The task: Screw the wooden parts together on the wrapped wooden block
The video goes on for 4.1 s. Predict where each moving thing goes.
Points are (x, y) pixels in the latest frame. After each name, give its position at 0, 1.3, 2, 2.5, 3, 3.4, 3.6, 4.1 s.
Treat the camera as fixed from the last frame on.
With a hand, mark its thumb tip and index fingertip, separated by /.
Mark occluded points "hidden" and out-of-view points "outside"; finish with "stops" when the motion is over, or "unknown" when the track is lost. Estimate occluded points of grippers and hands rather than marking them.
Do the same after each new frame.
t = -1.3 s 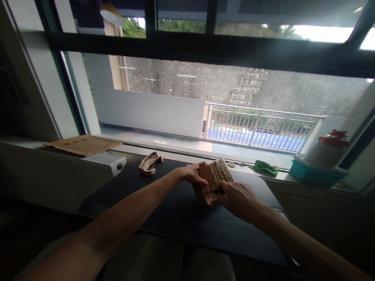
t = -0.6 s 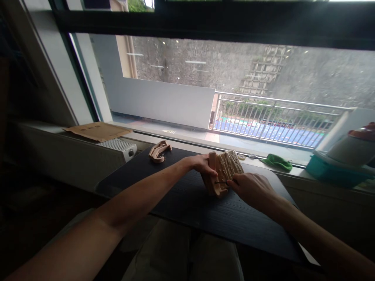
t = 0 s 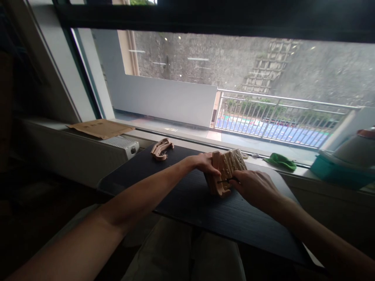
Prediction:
wrapped wooden block: (227, 171) (227, 170) (226, 169) (227, 171) (227, 170) (227, 169) (227, 170) (219, 174)
black screwdriver: (230, 180) (226, 182) (228, 183) (233, 183) (228, 183) (231, 183) (228, 183) (239, 179)
right hand: (233, 180)/(236, 184) (231, 184)/(227, 188) (236, 186)/(227, 186) (235, 185)/(234, 187) (233, 184)/(232, 189) (238, 185)/(228, 180) (237, 186)/(229, 185) (239, 181)/(237, 187)

